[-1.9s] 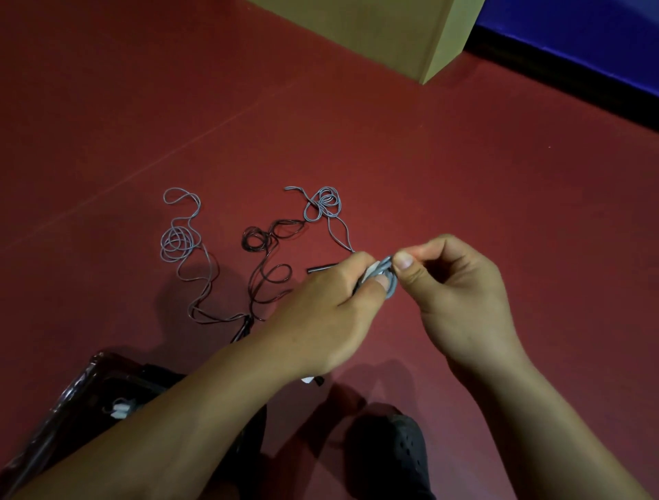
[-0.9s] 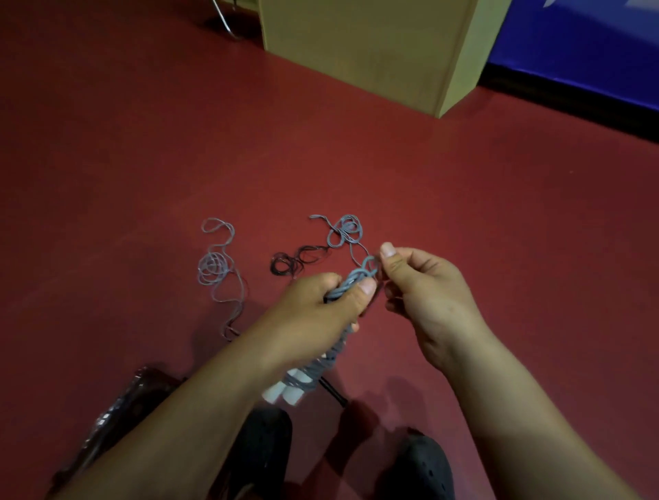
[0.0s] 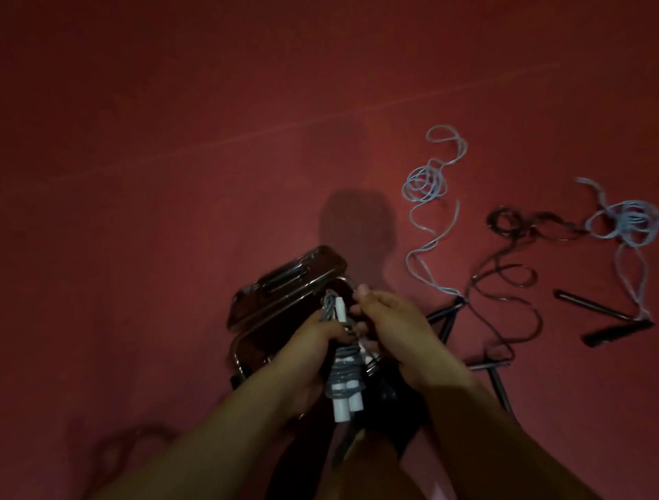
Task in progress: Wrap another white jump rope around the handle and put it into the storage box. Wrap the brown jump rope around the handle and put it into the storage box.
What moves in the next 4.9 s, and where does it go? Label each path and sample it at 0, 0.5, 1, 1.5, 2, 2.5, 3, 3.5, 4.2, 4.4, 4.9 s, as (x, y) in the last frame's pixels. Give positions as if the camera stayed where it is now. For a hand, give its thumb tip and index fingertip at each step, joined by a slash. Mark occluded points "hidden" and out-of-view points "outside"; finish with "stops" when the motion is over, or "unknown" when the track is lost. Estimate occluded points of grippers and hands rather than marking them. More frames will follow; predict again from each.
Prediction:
white-handled jump rope with gray cord: (344, 363) (310, 352) (328, 343) stops
brown jump rope with black handles: (507, 283) (507, 283) (507, 283) (507, 283) (507, 303) (593, 332) outside outside outside outside outside
left hand: (351, 342)/(363, 322) (317, 353)/(313, 339) (380, 363)/(375, 359) (529, 367)/(519, 376) (496, 381)/(479, 371) (583, 389)/(587, 400) outside outside outside outside outside
right hand: (357, 286)/(348, 309) (343, 322)/(336, 330) (409, 317)/(407, 326) (596, 390)/(603, 415) (530, 380)/(517, 391) outside/(634, 374) outside unknown

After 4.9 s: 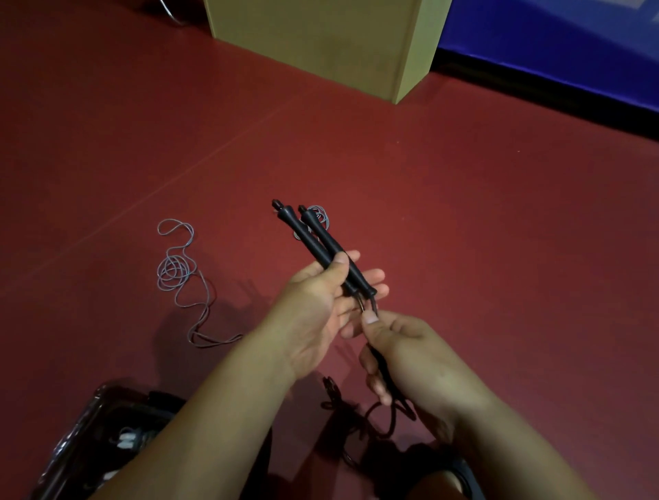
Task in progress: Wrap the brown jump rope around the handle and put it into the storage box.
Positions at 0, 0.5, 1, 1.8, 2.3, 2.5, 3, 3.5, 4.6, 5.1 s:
brown jump rope with black handles: (327, 253) (328, 257) (309, 258) (290, 264) (339, 303) (346, 313) (364, 342) (363, 292) (295, 267) (338, 320)
left hand: (344, 254)/(362, 253) (351, 275)/(366, 275) (339, 274)/(356, 274) (289, 280)/(287, 289) (338, 308)/(345, 325) (351, 298)/(355, 335) (364, 370)/(360, 379) (357, 318)/(365, 318) (295, 281)/(297, 276) (329, 343)/(324, 337)
right hand: (362, 312)/(346, 340) (357, 313)/(343, 344) (349, 308)/(335, 342) (378, 325)/(401, 343) (385, 291)/(413, 316) (382, 288)/(414, 312) (384, 283)/(388, 288) (379, 285)/(369, 285) (344, 299)/(347, 309) (370, 274)/(368, 290)

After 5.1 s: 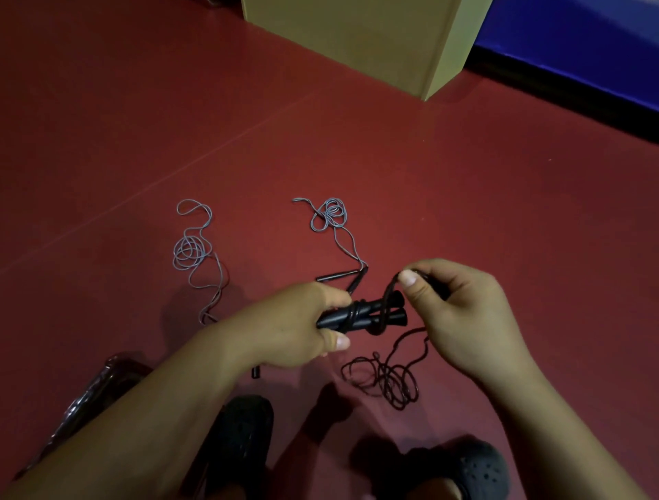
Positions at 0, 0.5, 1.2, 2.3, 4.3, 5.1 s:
brown jump rope with black handles: (355, 316) (380, 339) (370, 262) (329, 239) (376, 289) (309, 226)
left hand: (349, 340)/(345, 334) (372, 372)/(381, 362) (371, 290)/(384, 277) (330, 250)/(333, 261) (365, 310)/(375, 298) (312, 228)/(328, 239)
right hand: (400, 273)/(397, 290) (416, 281)/(423, 277) (389, 279)/(377, 290) (379, 286)/(371, 313) (387, 281)/(387, 291) (375, 292)/(366, 313)

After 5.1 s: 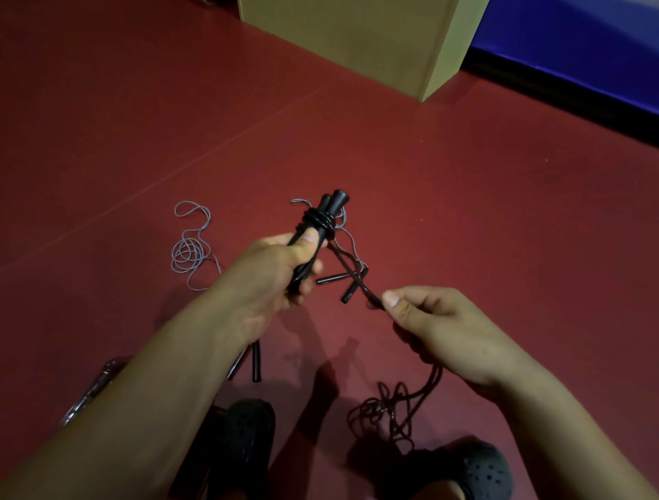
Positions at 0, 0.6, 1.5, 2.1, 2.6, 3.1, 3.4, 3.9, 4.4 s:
brown jump rope with black handles: (315, 229) (320, 239) (378, 342) (403, 317) (366, 251) (343, 243) (325, 232) (338, 252) (375, 289)
left hand: (318, 231)/(334, 242) (319, 249)/(328, 257) (367, 353)/(355, 364) (389, 338)/(376, 346) (358, 275)/(378, 278) (342, 260)/(344, 279) (328, 249)/(334, 268) (337, 270)/(336, 274) (364, 309)/(360, 307)
right hand: (382, 295)/(372, 317) (395, 282)/(405, 307) (399, 277)/(407, 303) (385, 281)/(401, 303) (382, 276)/(372, 307) (370, 295)/(375, 316) (369, 308)/(366, 316) (363, 310)/(363, 324) (390, 313)/(409, 338)

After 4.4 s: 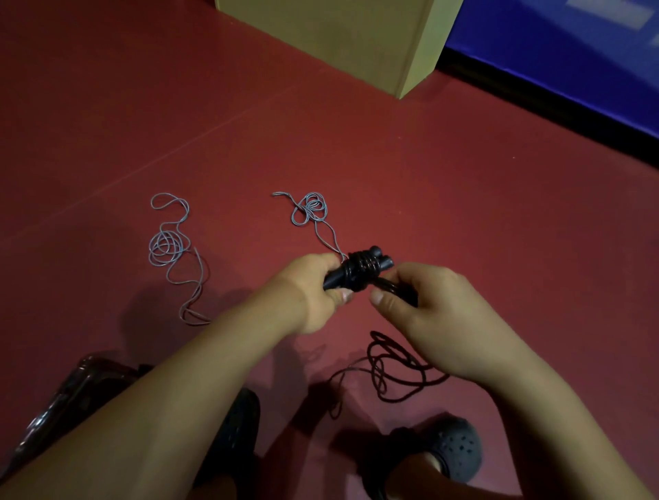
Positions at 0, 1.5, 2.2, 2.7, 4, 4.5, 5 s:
brown jump rope with black handles: (358, 270) (360, 263) (341, 237) (336, 235) (399, 326) (399, 308) (364, 234)
left hand: (347, 291)/(344, 288) (350, 290)/(360, 291) (336, 257)/(327, 242) (330, 256)/(328, 254) (374, 347)/(364, 348) (386, 335)/(357, 338) (359, 253)/(346, 273)
right hand: (372, 290)/(390, 310) (362, 281)/(352, 273) (354, 273)/(344, 287) (346, 291)/(351, 304) (392, 276)/(395, 272) (387, 261)/(381, 254) (353, 286)/(349, 306)

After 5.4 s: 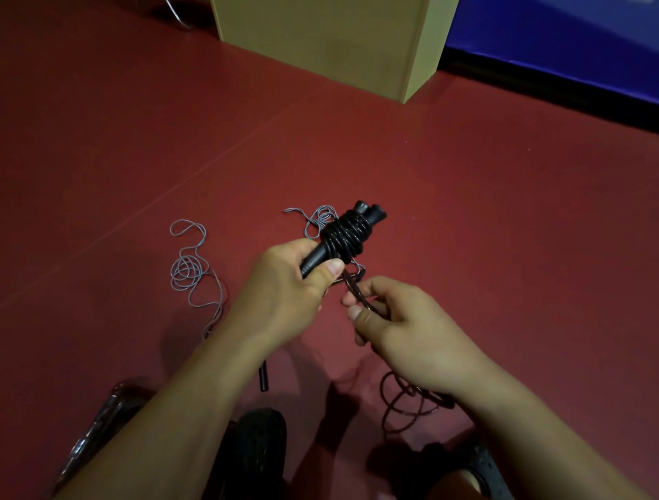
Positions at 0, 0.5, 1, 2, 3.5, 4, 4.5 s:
brown jump rope with black handles: (343, 238) (310, 228) (321, 247) (386, 344) (360, 366) (364, 379) (414, 349)
left hand: (336, 259)/(334, 273) (306, 245)/(299, 263) (315, 264)/(303, 279) (365, 355)/(355, 356) (339, 370)/(328, 367) (344, 382)/(336, 380) (368, 360)/(359, 367)
right hand: (347, 304)/(346, 310) (354, 313)/(345, 319) (362, 302)/(356, 310) (380, 283)/(408, 279) (383, 291)/(386, 279) (376, 304)/(372, 288) (374, 276)/(385, 252)

